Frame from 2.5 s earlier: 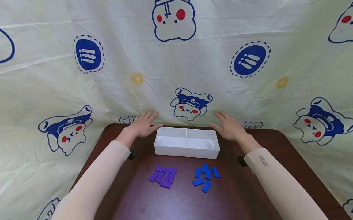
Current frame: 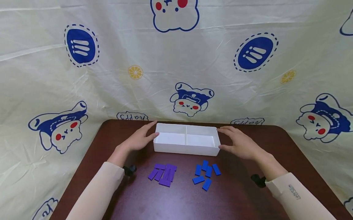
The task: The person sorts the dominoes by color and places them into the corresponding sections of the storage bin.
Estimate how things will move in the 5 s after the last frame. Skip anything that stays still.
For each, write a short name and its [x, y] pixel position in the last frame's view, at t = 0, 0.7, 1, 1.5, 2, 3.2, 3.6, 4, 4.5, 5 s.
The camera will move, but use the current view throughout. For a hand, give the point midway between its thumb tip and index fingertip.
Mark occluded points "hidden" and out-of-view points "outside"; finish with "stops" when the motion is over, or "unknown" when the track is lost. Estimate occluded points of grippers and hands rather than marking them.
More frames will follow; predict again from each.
blue domino: [216, 169] [216, 169] [216, 169] [216, 169] [216, 169] [216, 169] [217, 167] [216, 164] [214, 157] [212, 150]
left hand: [164, 127] [164, 131] [163, 132] [163, 134] stops
right hand: [223, 137] [226, 152] [224, 157] [222, 163] [220, 167] [221, 168] [221, 166] [220, 163] [219, 157] [216, 150]

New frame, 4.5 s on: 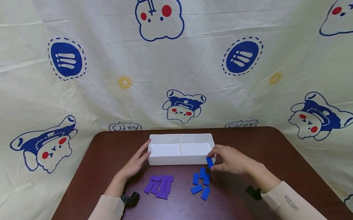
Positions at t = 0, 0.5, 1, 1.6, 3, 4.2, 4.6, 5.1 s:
blue domino: [210, 163] [207, 155] [208, 148] [208, 144] [205, 146] stops
right hand: [214, 163] [212, 155] [212, 148] [213, 144] [209, 146] stops

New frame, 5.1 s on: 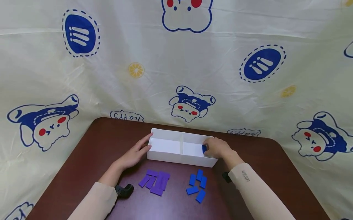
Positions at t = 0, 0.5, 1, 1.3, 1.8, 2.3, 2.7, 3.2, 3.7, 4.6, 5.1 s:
blue domino: [204, 182] [204, 182] [204, 182] [204, 182] [204, 182] [204, 182] [204, 182] [203, 180] [204, 180] [206, 174] [207, 167]
right hand: [209, 149] [210, 149] [213, 145] [215, 143] [216, 150] [215, 165] [211, 176] [210, 180] [211, 180] [212, 173] [214, 168]

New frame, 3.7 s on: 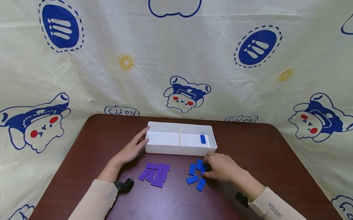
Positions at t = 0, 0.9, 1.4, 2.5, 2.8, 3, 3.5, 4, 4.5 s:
blue domino: [204, 169] [205, 164] [206, 157] [204, 142] [204, 139] [204, 138] [203, 138] stops
right hand: [210, 169] [211, 162] [212, 157] [211, 144] [210, 141] [210, 140] [209, 139] stops

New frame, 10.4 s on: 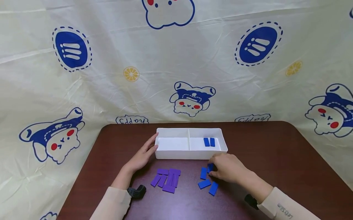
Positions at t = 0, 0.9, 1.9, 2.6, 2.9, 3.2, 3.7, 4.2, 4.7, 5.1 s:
blue domino: [211, 167] [210, 166] [206, 148] [204, 142] [203, 140] [203, 140] [202, 140] [201, 143] stops
right hand: [215, 168] [215, 165] [210, 150] [209, 142] [208, 141] [208, 140] [206, 140] stops

